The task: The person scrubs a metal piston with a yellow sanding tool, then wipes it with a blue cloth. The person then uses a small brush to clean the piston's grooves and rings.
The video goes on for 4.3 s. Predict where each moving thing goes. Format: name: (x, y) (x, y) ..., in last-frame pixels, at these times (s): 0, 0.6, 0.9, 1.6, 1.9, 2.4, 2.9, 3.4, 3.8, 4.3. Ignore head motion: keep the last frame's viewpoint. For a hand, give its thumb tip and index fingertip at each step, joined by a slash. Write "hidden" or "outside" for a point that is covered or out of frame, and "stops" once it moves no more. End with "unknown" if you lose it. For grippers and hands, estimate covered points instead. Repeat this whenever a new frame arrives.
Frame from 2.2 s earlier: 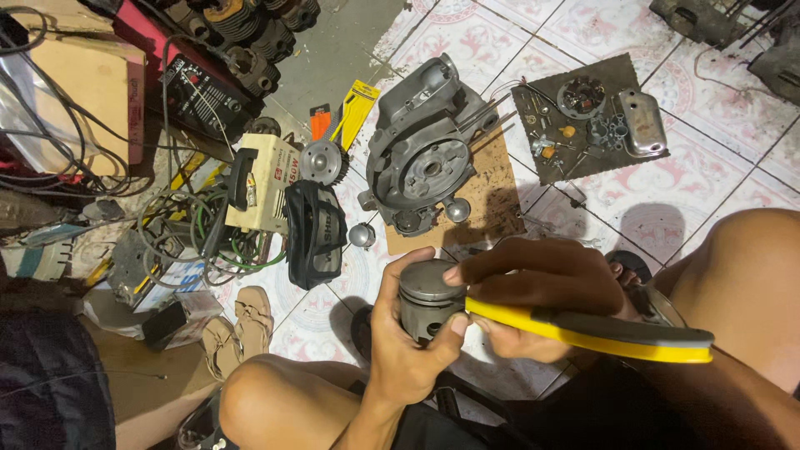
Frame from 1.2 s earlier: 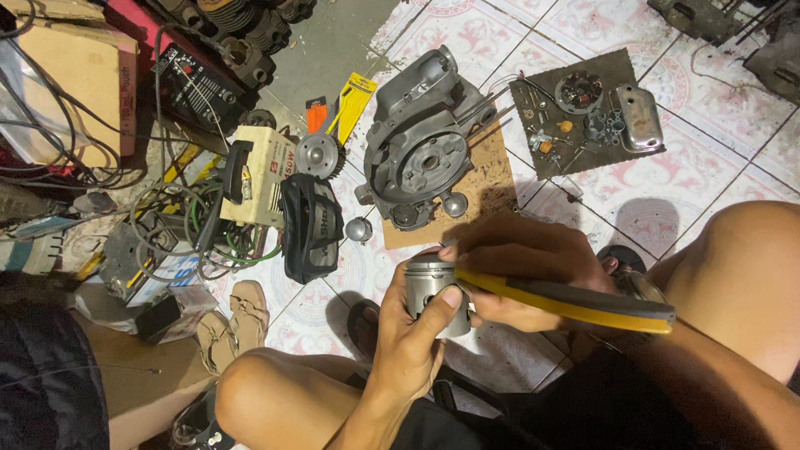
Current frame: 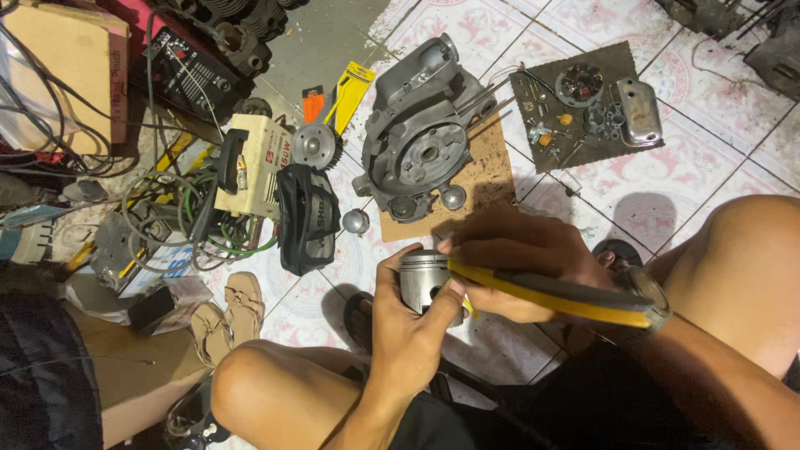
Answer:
metal piston: (429, 285) (430, 285) (435, 281) (437, 287) (438, 287) (439, 287) (442, 281) (444, 287) (445, 291) (439, 285)
yellow and grey utility knife: (550, 292) (546, 294) (562, 291) (567, 286) (570, 296) (560, 296) (571, 289) (581, 297) (578, 295) (571, 292)
left hand: (455, 284)/(426, 253) (459, 292)/(425, 254) (461, 295)/(425, 241) (464, 300)/(423, 245) (478, 306)/(428, 241) (479, 303)/(419, 241) (479, 310)/(416, 230) (477, 307)/(424, 237) stops
right hand: (458, 288)/(457, 259) (462, 293)/(453, 256) (466, 295)/(469, 258) (466, 274)/(470, 257) (480, 304)/(468, 257) (481, 292)/(466, 255) (476, 289)/(472, 251) (483, 295)/(476, 257) (480, 296)/(472, 256) (478, 290)/(474, 252)

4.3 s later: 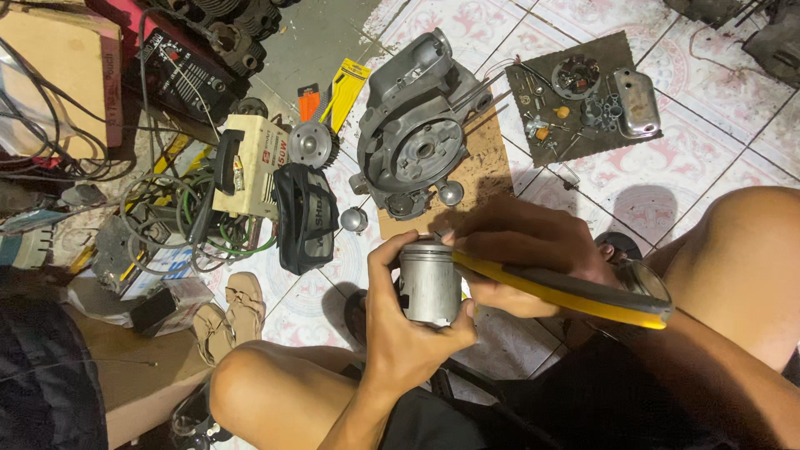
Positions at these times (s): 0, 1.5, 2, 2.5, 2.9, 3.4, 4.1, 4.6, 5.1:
metal piston: (430, 284) (435, 292) (439, 295) (441, 294) (438, 291) (444, 303) (446, 295) (434, 271) (435, 269)
yellow and grey utility knife: (559, 289) (559, 304) (555, 304) (561, 308) (617, 238) (624, 257) (625, 259) (620, 235) (606, 241)
left hand: (465, 305)/(413, 237) (466, 312)/(414, 242) (470, 314)/(422, 247) (471, 317)/(424, 244) (479, 319)/(422, 241) (475, 353)/(430, 251) (500, 327)/(429, 253) (459, 311)/(420, 212) (438, 301)/(427, 213)
right hand: (466, 289)/(463, 251) (524, 310)/(465, 266) (480, 303)/(457, 266) (499, 310)/(460, 265) (499, 248)/(500, 216) (491, 263)/(501, 240) (499, 273)/(499, 242) (500, 247)/(505, 211) (487, 250)/(490, 227)

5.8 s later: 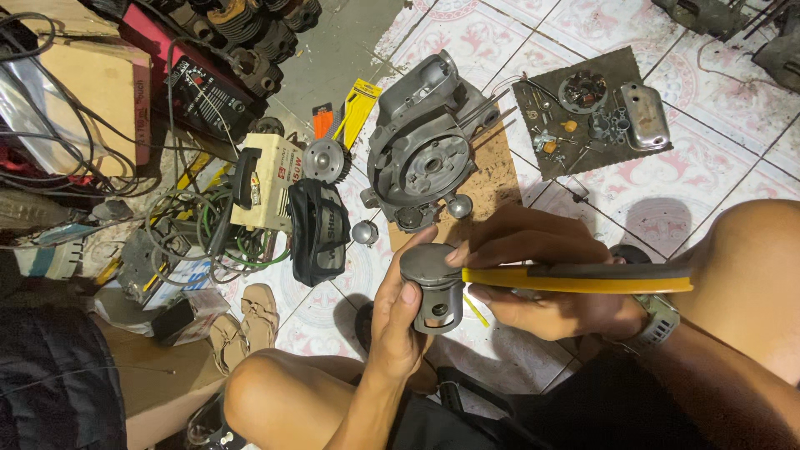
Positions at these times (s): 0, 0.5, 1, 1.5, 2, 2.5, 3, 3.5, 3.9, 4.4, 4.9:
metal piston: (432, 286) (434, 279) (434, 283) (438, 307) (429, 308) (430, 307) (433, 307) (434, 308) (433, 312) (415, 281) (381, 280)
yellow and grey utility knife: (575, 278) (567, 278) (563, 257) (526, 274) (508, 296) (510, 296) (506, 293) (504, 292) (525, 270) (531, 218) (476, 248)
left hand: (412, 287)/(431, 234) (440, 309)/(429, 229) (444, 323)/(426, 240) (397, 285)/(453, 274) (400, 279)/(446, 274) (404, 278)/(449, 275) (409, 277)/(452, 279) (408, 275)/(453, 280) (392, 283)/(448, 277) (359, 257)/(417, 238) (358, 270)/(376, 243)
right hand: (468, 288)/(470, 272) (469, 292)/(469, 270) (468, 302)/(469, 270) (455, 316)/(456, 289) (448, 333)/(449, 303) (449, 331)/(449, 309) (449, 332)/(450, 316) (444, 332)/(451, 313) (466, 324)/(473, 308) (470, 225)/(469, 216) (486, 272)/(494, 269)

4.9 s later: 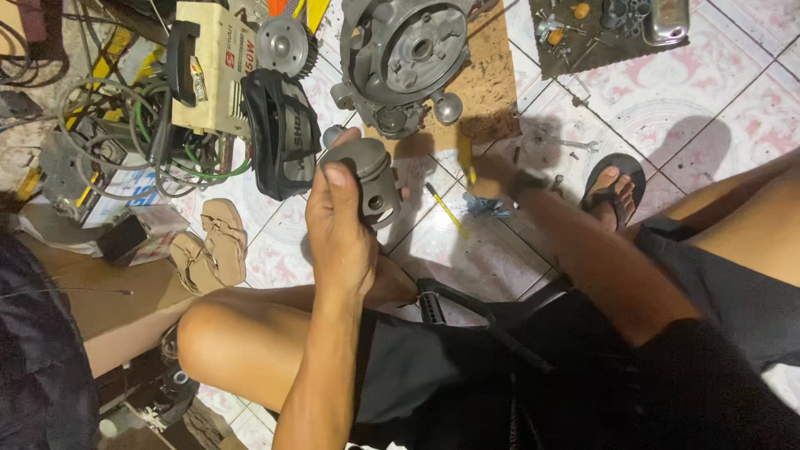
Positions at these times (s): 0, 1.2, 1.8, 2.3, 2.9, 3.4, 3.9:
metal piston: (365, 181) (355, 176) (357, 183) (355, 181) (394, 223) (408, 222) (407, 223)
yellow and grey utility knife: (465, 156) (464, 217) stops
blue cloth: (485, 204) (485, 204) (485, 204) (485, 204) (485, 204) (485, 204) (480, 188)
thin piston ring: hidden hidden hidden (425, 137) (424, 160) (414, 164) (404, 165)
left hand: (336, 166)/(356, 135) (332, 158)/(340, 139) (335, 162)/(351, 148) (315, 153)/(345, 137) (380, 185)/(397, 177) (390, 181)/(397, 192) (383, 181)/(395, 192)
right hand: (471, 186)/(480, 182) (466, 192)/(472, 188) (464, 190)/(467, 198) (431, 135)/(433, 138) (455, 142)/(454, 145) (456, 141)/(457, 136) (482, 188)/(491, 189)

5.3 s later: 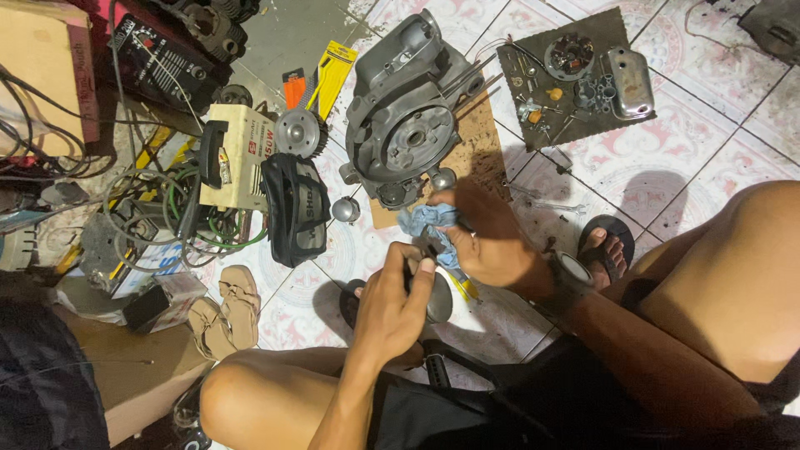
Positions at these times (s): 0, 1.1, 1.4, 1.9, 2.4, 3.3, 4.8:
metal piston: (432, 297) (421, 284) (430, 277) (419, 245) (433, 242) (445, 246) (426, 251)
blue cloth: (434, 231) (447, 211) (467, 193) (551, 153) (581, 123) (566, 149) (504, 161)
thin piston ring: (422, 250) (433, 234) (443, 228) (536, 189) (554, 164) (535, 176) (446, 215)
left hand: (425, 262)/(425, 265) (392, 239)/(427, 246) (419, 237)/(434, 238) (432, 235)/(415, 232) (451, 248)/(428, 236) (459, 250)/(438, 236) (417, 213)/(417, 211)
right hand: (441, 219)/(431, 202) (458, 207)/(449, 191) (478, 209)/(469, 172) (562, 166)/(566, 128) (589, 141)/(595, 99) (562, 157)/(572, 122) (509, 156)/(484, 150)

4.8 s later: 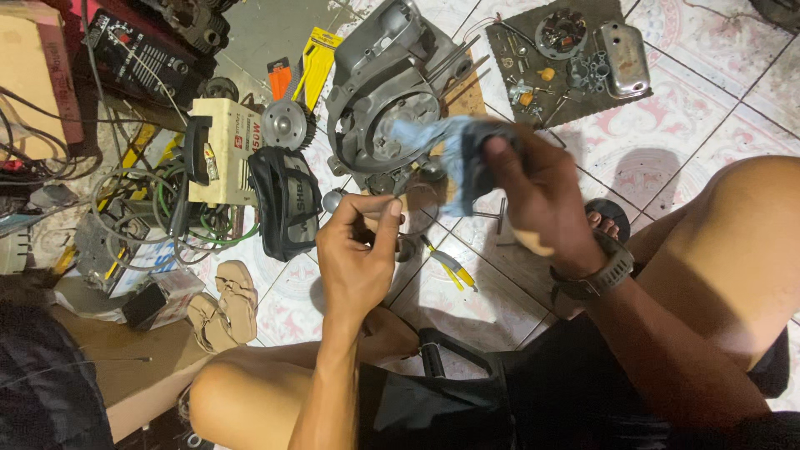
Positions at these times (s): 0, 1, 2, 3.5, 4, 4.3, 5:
blue cloth: (458, 153) (435, 206) (432, 202) (440, 186) (434, 195) (431, 200) (433, 202)
thin piston ring: (419, 207) (403, 225) (396, 233) (419, 211) (416, 227) (401, 217) (396, 210)
left hand: (390, 206)/(390, 204) (377, 223)/(380, 222) (375, 235)/(376, 235) (396, 217)/(396, 203) (395, 220)/(404, 205) (375, 227)/(388, 217) (373, 233)/(384, 222)
right hand: (478, 144)/(455, 138) (437, 213)/(454, 194) (432, 220)/(455, 210) (447, 200)/(458, 184) (454, 211)/(458, 201) (442, 216)/(456, 200) (441, 209)/(452, 194)

